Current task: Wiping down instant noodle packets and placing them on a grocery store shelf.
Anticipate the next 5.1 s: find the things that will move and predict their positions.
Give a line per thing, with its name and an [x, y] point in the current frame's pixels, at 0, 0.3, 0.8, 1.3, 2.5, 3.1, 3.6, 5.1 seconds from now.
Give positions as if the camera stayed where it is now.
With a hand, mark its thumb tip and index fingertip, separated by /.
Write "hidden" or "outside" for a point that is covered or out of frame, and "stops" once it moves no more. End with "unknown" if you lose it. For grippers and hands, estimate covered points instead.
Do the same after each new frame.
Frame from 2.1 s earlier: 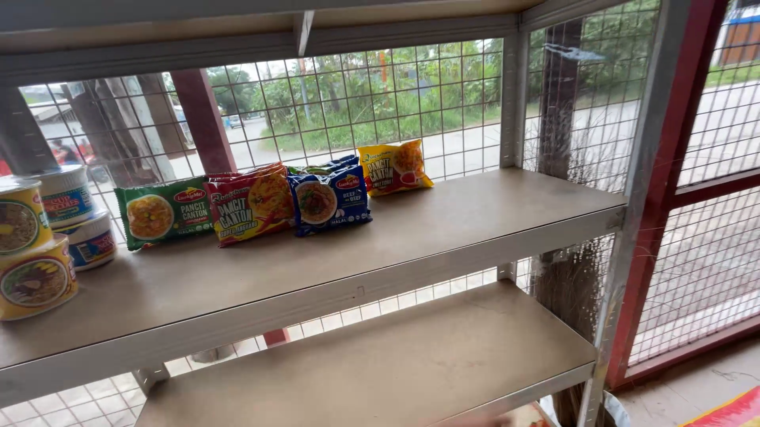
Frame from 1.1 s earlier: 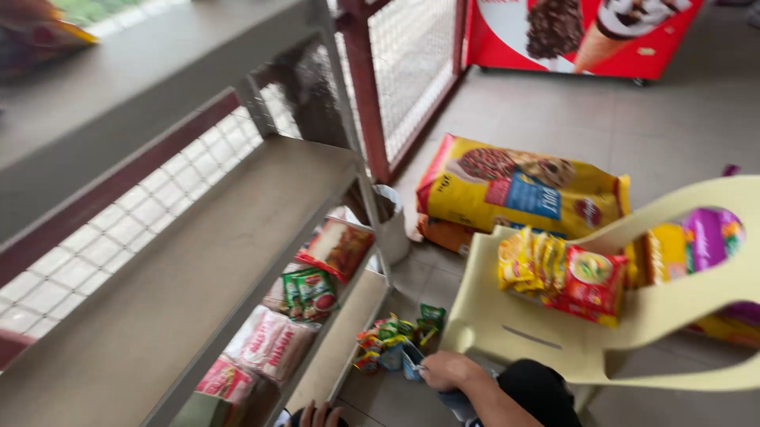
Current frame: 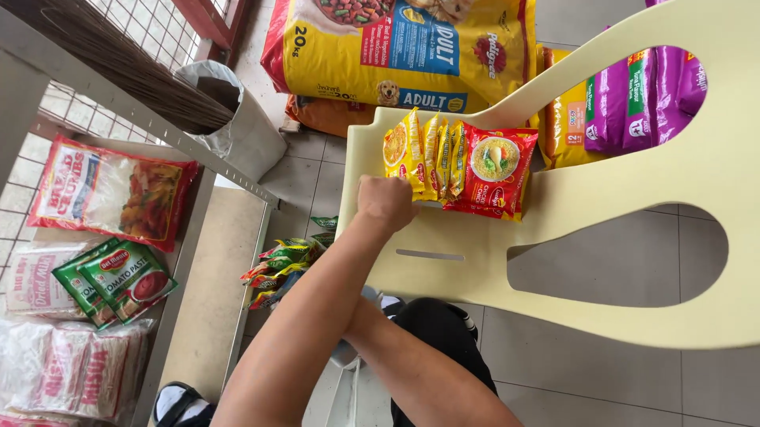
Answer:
yellow instant noodle packet: [403, 154] [404, 154] [309, 188] [201, 323] [158, 355] [128, 367] [110, 339] [123, 339]
grey wiping cloth: [347, 332] [370, 311] [341, 308] [264, 308] [217, 293] [39, 413] [64, 409] outside
left hand: [415, 209]/[399, 202] [410, 187]/[407, 189] [268, 188]/[281, 175] [163, 345]/[165, 316] [127, 399]/[133, 356] [35, 404]/[92, 347] [13, 403]/[83, 337] [22, 402]/[66, 353]
right hand: [324, 311]/[322, 300] [324, 308]/[319, 291] [304, 285]/[313, 284] [251, 266]/[240, 270] [227, 281]/[211, 264] outside/[41, 417] outside outside

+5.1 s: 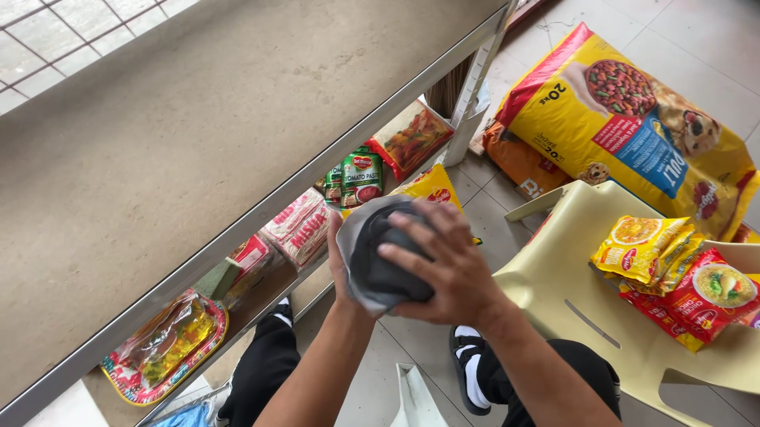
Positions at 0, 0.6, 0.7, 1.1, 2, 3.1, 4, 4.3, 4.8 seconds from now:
yellow instant noodle packet: [413, 222] [396, 224] [400, 230] [416, 229] [437, 190] [421, 193] [429, 189] [426, 199] [432, 198]
grey wiping cloth: [388, 254] [410, 216] [445, 201] [437, 220] [403, 213] [422, 201] [410, 218] [432, 202] [430, 211]
left hand: [330, 216]/[391, 204] [321, 216]/[391, 195] [323, 221]/[398, 199] [337, 214]/[417, 198] [351, 191]/[423, 174] [341, 181]/[416, 173] [348, 182]/[417, 174] [353, 187]/[427, 176] [359, 189]/[424, 179]
right hand: [388, 302]/[384, 243] [411, 256]/[405, 217] [425, 237]/[423, 199] [429, 256]/[428, 218] [394, 256]/[417, 193] [421, 242]/[420, 201] [411, 257]/[409, 210] [422, 242]/[428, 193] [415, 252]/[425, 197]

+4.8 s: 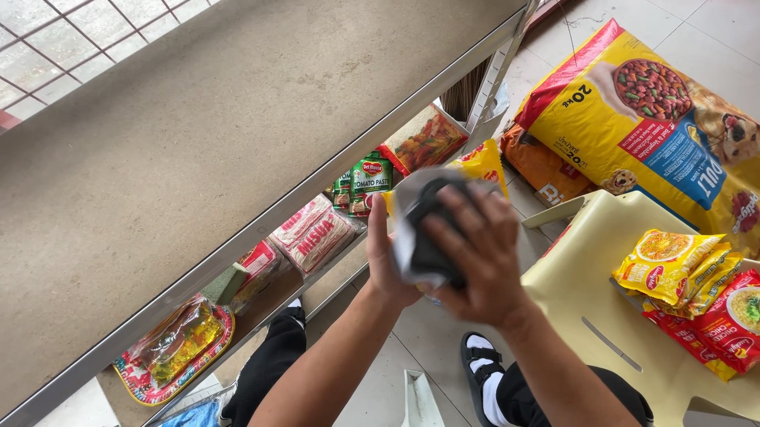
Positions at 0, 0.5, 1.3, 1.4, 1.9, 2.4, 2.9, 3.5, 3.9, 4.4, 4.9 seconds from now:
yellow instant noodle packet: [445, 211] [444, 215] [432, 229] [435, 223] [441, 210] [447, 240] [451, 246] [460, 246] [463, 245] [464, 235] [444, 227]
grey wiping cloth: [442, 228] [442, 227] [461, 205] [438, 222] [422, 241] [454, 211] [455, 220] [441, 230] [442, 234] [446, 229] [461, 220]
left hand: [368, 201]/[437, 191] [372, 205]/[438, 195] [369, 206]/[436, 192] [368, 206]/[438, 192] [363, 204]/[433, 195] [388, 206]/[460, 208] [399, 206]/[468, 211] [392, 206]/[464, 210] [388, 201]/[466, 211] [382, 193]/[457, 197] [359, 193]/[454, 190]
right hand: [424, 271]/[436, 213] [429, 270]/[435, 212] [434, 253]/[449, 197] [423, 265]/[437, 207] [418, 272]/[423, 219] [445, 244]/[456, 191] [448, 245]/[462, 192] [440, 257]/[451, 204] [441, 263]/[449, 211] [437, 265]/[451, 212] [445, 261]/[452, 208]

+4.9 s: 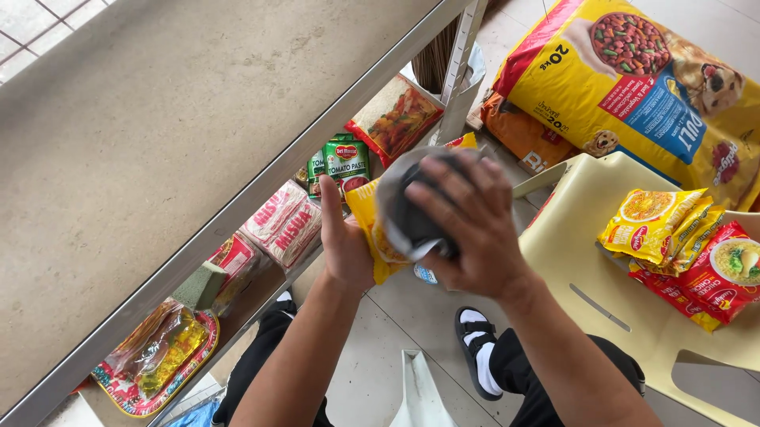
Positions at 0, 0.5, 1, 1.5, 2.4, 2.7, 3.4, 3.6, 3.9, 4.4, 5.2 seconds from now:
yellow instant noodle packet: [410, 211] [416, 227] [426, 237] [423, 243] [432, 244] [426, 241] [431, 226] [427, 240] [429, 220] [444, 235] [435, 245]
grey wiping cloth: [423, 204] [435, 210] [466, 180] [442, 191] [439, 215] [454, 177] [437, 211] [454, 186] [416, 226] [439, 217] [460, 189]
left hand: [315, 182]/[418, 172] [331, 182]/[420, 179] [351, 186]/[442, 181] [353, 183]/[449, 200] [367, 188]/[445, 198] [365, 189]/[450, 187] [365, 185]/[443, 189] [365, 186]/[445, 188] [367, 176]/[440, 182] [388, 176]/[458, 193] [388, 178]/[457, 193]
right hand: [410, 248]/[411, 192] [403, 253]/[403, 196] [447, 205]/[444, 168] [422, 233]/[422, 187] [414, 252]/[402, 210] [441, 215]/[430, 180] [414, 255]/[399, 211] [426, 237]/[417, 194] [403, 275]/[383, 232] [418, 263]/[403, 227] [445, 219]/[434, 188]

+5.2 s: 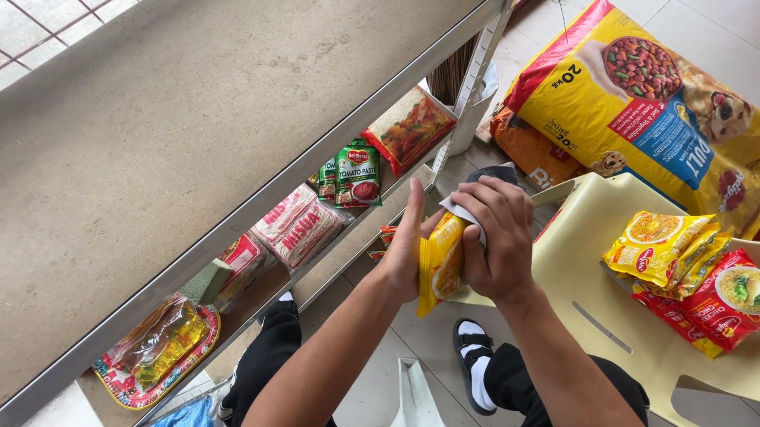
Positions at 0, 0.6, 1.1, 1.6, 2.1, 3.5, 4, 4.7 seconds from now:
yellow instant noodle packet: [449, 254] [457, 249] [443, 250] [429, 223] [425, 227] [407, 219] [404, 215] [410, 213]
grey wiping cloth: [481, 199] [500, 206] [439, 231] [484, 215] [463, 220] [434, 225] [460, 221] [425, 242]
left hand: [407, 185]/[473, 203] [403, 186]/[478, 185] [388, 180]/[467, 197] [362, 178]/[450, 174] [356, 194]/[452, 183] [351, 191]/[422, 185] [338, 192]/[412, 177] [332, 192]/[416, 174]
right hand: [465, 229]/[455, 197] [516, 205]/[497, 172] [418, 279]/[429, 217] [484, 233]/[492, 181] [443, 255]/[451, 200] [420, 262]/[413, 213] [446, 236]/[448, 191] [416, 276]/[404, 234]

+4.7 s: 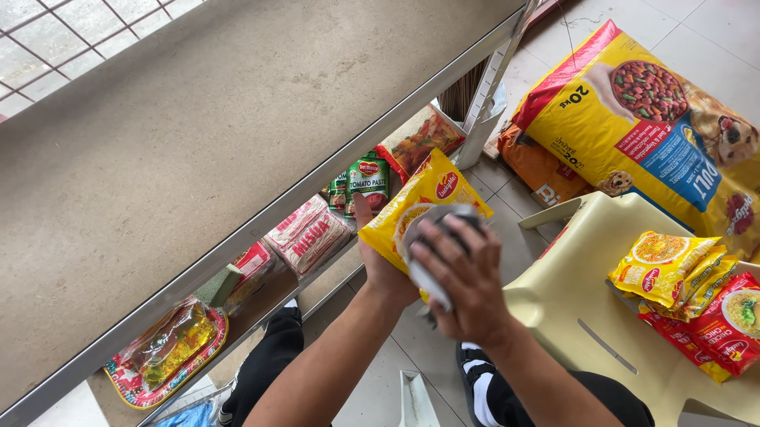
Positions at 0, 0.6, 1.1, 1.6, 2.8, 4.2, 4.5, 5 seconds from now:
yellow instant noodle packet: [425, 222] [428, 214] [436, 218] [439, 217] [420, 213] [455, 235] [449, 221] [426, 226]
grey wiping cloth: [442, 249] [436, 267] [442, 264] [440, 255] [488, 253] [503, 222] [437, 249] [465, 202]
left hand: [351, 199]/[432, 184] [353, 191]/[434, 182] [362, 185]/[441, 182] [371, 185]/[446, 186] [331, 189]/[418, 168] [374, 200]/[464, 200] [375, 193]/[457, 198] [356, 192]/[434, 178]
right hand: [432, 283]/[421, 241] [438, 300]/[420, 272] [445, 289]/[424, 277] [444, 280]/[420, 265] [504, 236]/[488, 220] [490, 234]/[490, 206] [408, 310]/[416, 267] [449, 246]/[448, 205]

